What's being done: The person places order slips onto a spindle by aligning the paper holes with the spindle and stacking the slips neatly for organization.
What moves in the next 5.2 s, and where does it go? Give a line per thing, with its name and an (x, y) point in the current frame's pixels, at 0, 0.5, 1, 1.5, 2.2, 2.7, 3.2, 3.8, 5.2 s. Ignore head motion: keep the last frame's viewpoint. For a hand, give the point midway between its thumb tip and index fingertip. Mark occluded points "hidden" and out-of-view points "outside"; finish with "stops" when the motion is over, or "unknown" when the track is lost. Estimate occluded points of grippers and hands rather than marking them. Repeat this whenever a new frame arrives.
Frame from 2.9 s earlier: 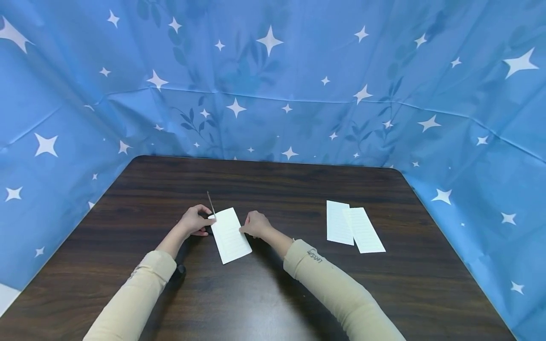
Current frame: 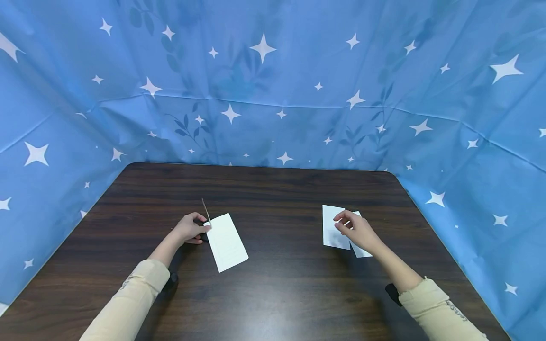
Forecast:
white paper order slip: (362, 242) (362, 236) (359, 233) (360, 231) (347, 222) (320, 214) (302, 215) (255, 215) (218, 214)
left hand: (211, 227) (211, 226) (211, 226) (211, 226) (211, 227) (209, 225) (206, 225) (203, 221) (205, 198)
right hand: (340, 224) (362, 225) (362, 226) (365, 222) (355, 212) (329, 206) (311, 205) (264, 203) (229, 202)

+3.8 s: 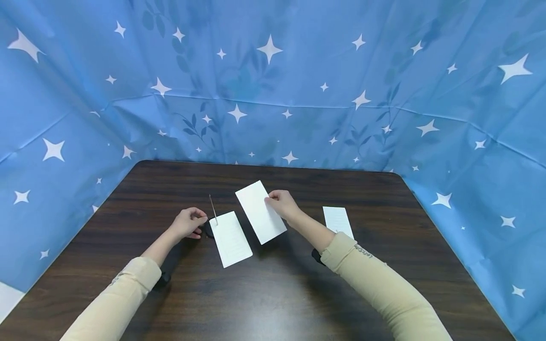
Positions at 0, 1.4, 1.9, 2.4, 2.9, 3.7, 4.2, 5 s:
white paper order slip: (260, 212) (224, 210) (225, 209) (227, 217) (229, 231) (230, 236) stops
left hand: (209, 218) (211, 195) (211, 195) (213, 206) (215, 220) (216, 225) (214, 224) (213, 221)
right hand: (269, 201) (235, 199) (235, 199) (237, 208) (240, 225) (242, 227) (244, 229) (268, 218)

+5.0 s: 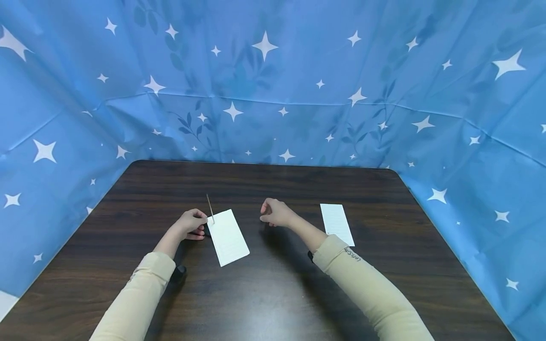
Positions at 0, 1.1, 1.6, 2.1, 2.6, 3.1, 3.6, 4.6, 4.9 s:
white paper order slip: (337, 224) (337, 224) (337, 224) (336, 225) (336, 225) (328, 221) (313, 211) (281, 217) (270, 216)
right hand: (265, 217) (305, 227) (325, 225) (341, 223) (340, 222) (333, 211) (326, 204) (288, 215) (277, 214)

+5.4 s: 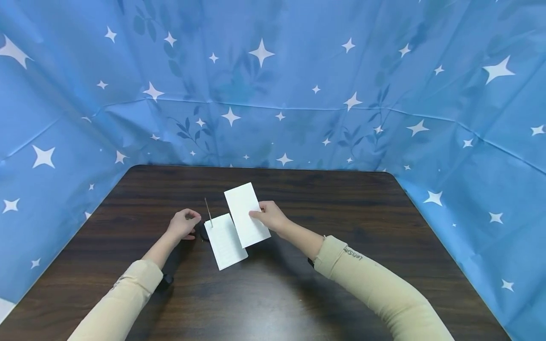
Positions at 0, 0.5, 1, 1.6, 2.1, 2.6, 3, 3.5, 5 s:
white paper order slip: (247, 215) (226, 210) (220, 213) (219, 213) (219, 212) (219, 212) (222, 223) (224, 231) (226, 239)
left hand: (202, 218) (199, 200) (208, 196) (206, 197) (206, 196) (206, 196) (208, 207) (207, 216) (208, 226)
right hand: (254, 214) (234, 209) (227, 211) (225, 211) (226, 210) (226, 212) (230, 223) (239, 229) (245, 238)

